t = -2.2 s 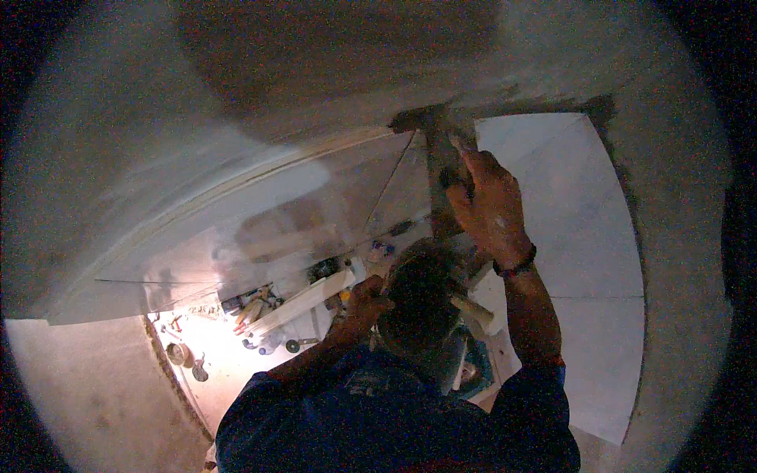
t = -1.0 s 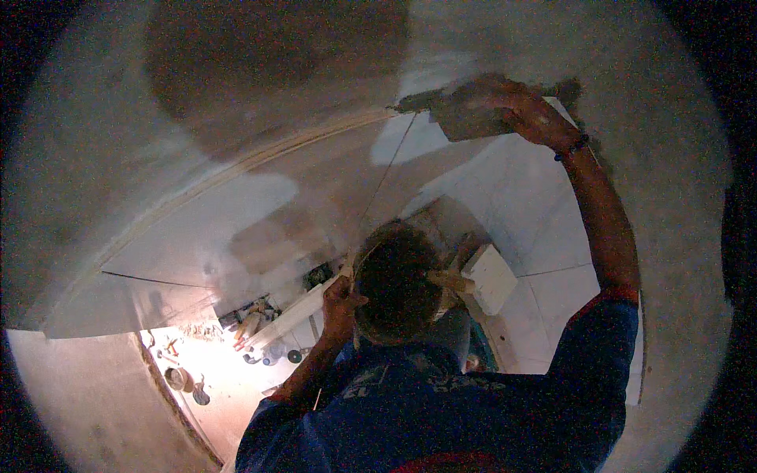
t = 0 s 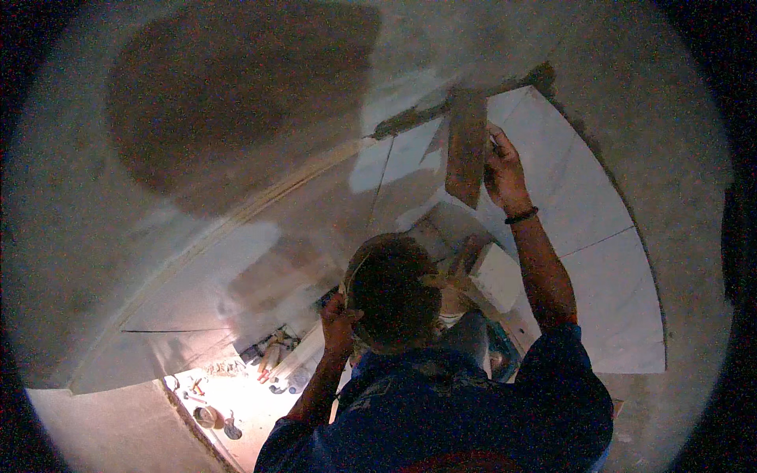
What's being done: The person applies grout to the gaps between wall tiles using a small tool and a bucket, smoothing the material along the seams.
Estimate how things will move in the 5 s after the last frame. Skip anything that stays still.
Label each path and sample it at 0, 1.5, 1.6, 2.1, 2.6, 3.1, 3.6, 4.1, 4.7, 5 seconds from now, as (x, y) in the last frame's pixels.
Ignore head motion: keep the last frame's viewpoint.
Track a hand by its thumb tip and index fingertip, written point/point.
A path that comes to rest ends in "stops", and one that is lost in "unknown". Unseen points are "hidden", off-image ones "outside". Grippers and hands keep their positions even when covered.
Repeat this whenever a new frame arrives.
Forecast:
rectangular metal trowel: (467, 148) (504, 157) (494, 150) (407, 205) (486, 164) (486, 122) (373, 184) (475, 187) (460, 154) (478, 147)
small bucket of grout: (393, 292) (391, 288) (387, 289) (391, 292) (378, 299) (372, 299) (379, 298) (378, 297) (373, 291) (385, 291)
left hand: (361, 315)/(354, 306) (359, 306)/(356, 294) (356, 307)/(352, 295) (357, 309)/(352, 295) (346, 319)/(341, 305) (338, 319)/(334, 303) (347, 313)/(344, 297) (343, 313)/(339, 299) (341, 311)/(336, 296) (349, 309)/(347, 292)
right hand: (481, 148)/(480, 124) (514, 144)/(501, 131) (505, 136)/(493, 126) (410, 188)/(398, 164) (514, 163)/(496, 148) (499, 115)/(491, 102) (391, 183)/(387, 152) (486, 185)/(481, 162) (468, 148)/(453, 114) (477, 132)/(456, 105)

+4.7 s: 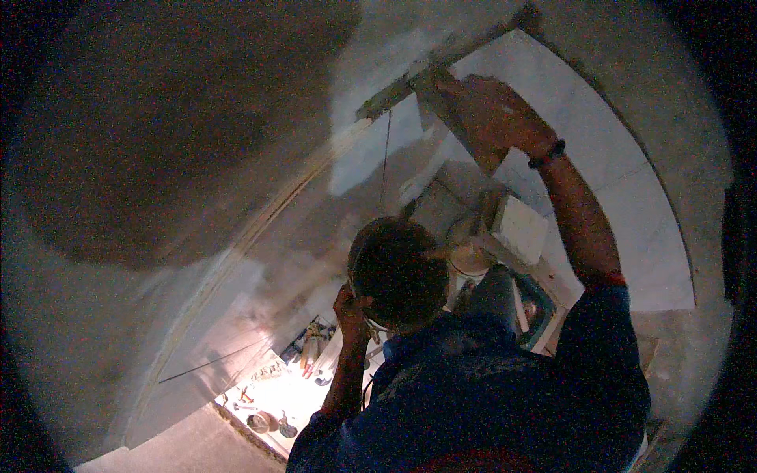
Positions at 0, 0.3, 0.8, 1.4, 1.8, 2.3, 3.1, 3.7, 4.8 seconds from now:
rectangular metal trowel: (459, 121) (478, 112) (467, 125) (513, 85) (492, 100) (450, 134) (502, 91) (477, 144) (463, 108)
small bucket of grout: (399, 273) (410, 271) (396, 277) (397, 273) (389, 271) (407, 263) stops
left hand: (371, 301)/(363, 286) (379, 297)/(373, 280) (368, 302)/(361, 292) (368, 298)/(360, 287) (362, 295)/(355, 287) (375, 286)/(367, 267) (375, 286)/(367, 272) (378, 281)/(371, 262) (377, 288)/(371, 274)
right hand: (466, 112)/(443, 80) (475, 97)/(446, 72) (467, 114)/(446, 87) (506, 70)/(496, 54) (479, 78)/(466, 67) (436, 114)/(415, 91) (494, 65)/(481, 58) (489, 121)/(468, 102) (466, 104)/(449, 78)

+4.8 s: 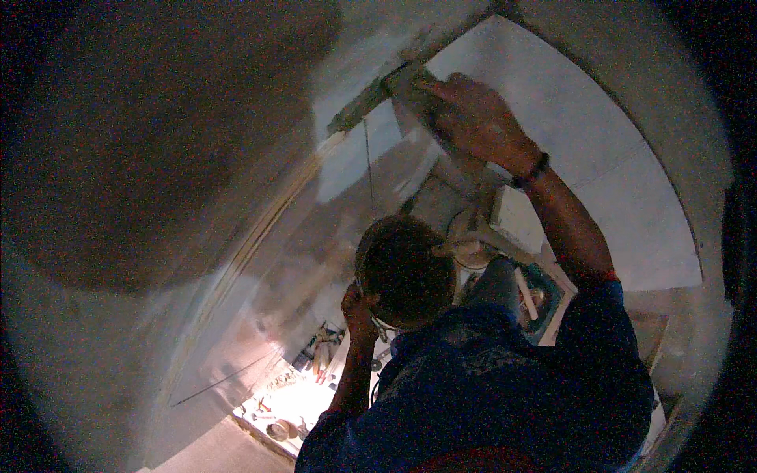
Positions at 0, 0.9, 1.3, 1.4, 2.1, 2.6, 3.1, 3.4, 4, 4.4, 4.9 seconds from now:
rectangular metal trowel: (440, 122) (460, 238) (446, 258) (444, 263) (480, 234) (512, 146) (481, 99) (481, 99) (428, 108) (494, 137) (503, 109)
small bucket of grout: (406, 272) (387, 297) (381, 304) (382, 302) (396, 297) (379, 314) stops
left hand: (376, 298)/(369, 285) (359, 314)/(355, 309) (354, 323)/(348, 318) (355, 321)/(349, 316) (366, 312)/(361, 306) (356, 337)/(349, 332) stops
right hand: (443, 118)/(424, 93) (472, 225)/(463, 216) (461, 243)/(450, 232) (456, 253)/(447, 243) (498, 233)/(488, 220) (526, 148)/(518, 129) (490, 109)/(494, 91) (490, 108)/(492, 94) (447, 119)/(444, 104) (507, 142)/(505, 123) (504, 107)/(499, 90)

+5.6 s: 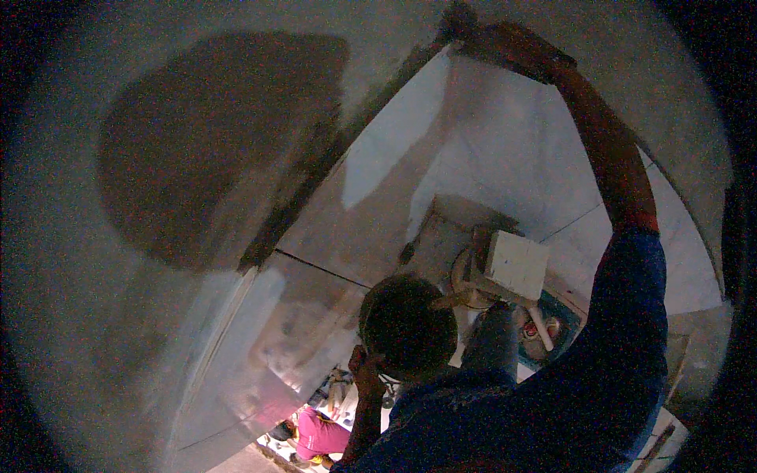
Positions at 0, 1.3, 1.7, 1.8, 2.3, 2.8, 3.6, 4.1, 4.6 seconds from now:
rectangular metal trowel: (503, 54) (424, 121) (410, 272) (419, 287) hidden hidden hidden hidden hidden
small bucket of grout: (408, 328) (399, 322) (374, 296) (367, 291) (355, 270) (352, 273) (357, 266) (375, 297) (374, 308)
left hand: (382, 358)/(373, 356) (373, 346)/(367, 341) (350, 321)/(341, 317) (342, 316)/(333, 312) (324, 301)/(314, 295) (324, 305)/(311, 301) (332, 289)/(326, 296) (346, 312)/(348, 320) (343, 327)/(344, 334)
right hand: (492, 47)/(487, 33) (428, 105)/(417, 94) (403, 256)/(390, 246) (405, 272)/(399, 262) unknown

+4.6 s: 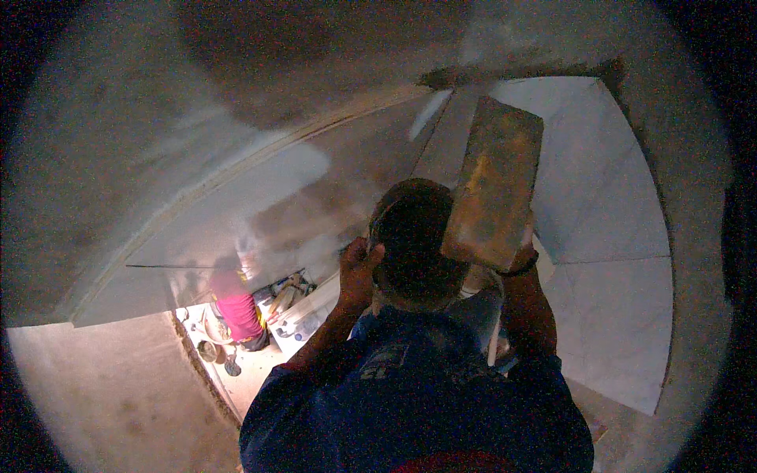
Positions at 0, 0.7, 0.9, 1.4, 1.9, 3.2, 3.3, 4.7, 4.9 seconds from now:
rectangular metal trowel: hidden (534, 155) (540, 143) (459, 127) (392, 123) (361, 174) (366, 177) (439, 107) (476, 103)
small bucket of grout: (419, 245) (415, 237) (415, 235) (406, 240) (393, 247) (378, 248) (377, 248) (366, 230) (364, 232)
left hand: (382, 245)/(376, 252) (376, 242)/(370, 247) (373, 240)/(365, 247) (369, 248)/(364, 250) (361, 255)/(355, 257) (351, 250)/(347, 250) (351, 251)/(347, 251) (336, 236)/(335, 235) (333, 240)/(333, 235)

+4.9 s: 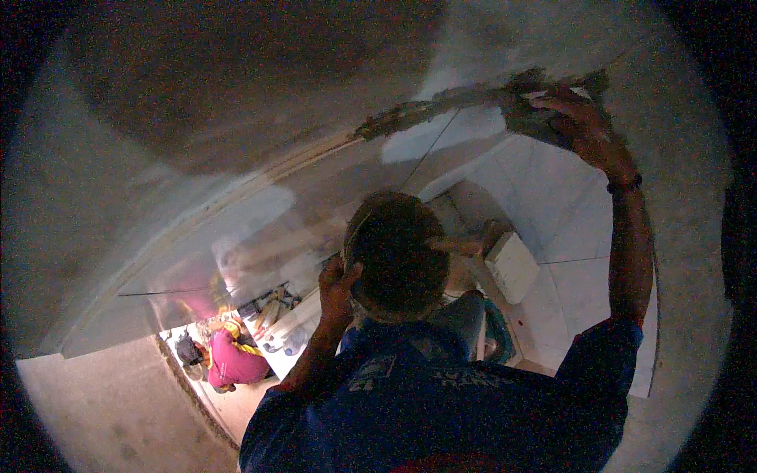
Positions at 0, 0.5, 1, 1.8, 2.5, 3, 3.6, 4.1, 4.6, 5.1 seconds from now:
rectangular metal trowel: (538, 118) (502, 131) (487, 116) (505, 140) (536, 172) (464, 283) (547, 203) (486, 176) (418, 200) (374, 239)
small bucket of grout: (396, 255) (392, 242) (394, 252) (404, 260) (395, 284) (400, 316) (389, 300) (380, 270) (389, 265) (369, 268)
left hand: (361, 267)/(359, 261) (356, 251)/(352, 246) (357, 263)/(352, 262) (370, 267)/(365, 259) (361, 291)/(357, 286) (368, 322)/(363, 311) (356, 305)/(354, 299) (349, 276)/(342, 280) (361, 268)/(352, 270) (341, 271)/(340, 274)
right hand: (555, 124)/(532, 100) (519, 133)/(515, 112) (498, 131)/(504, 105) (522, 131)/(520, 114) (555, 160)/(542, 142) (493, 270)/(487, 236) (551, 184)/(540, 162) (496, 154)/(490, 132) (435, 186)/(423, 162) (388, 229)/(365, 193)

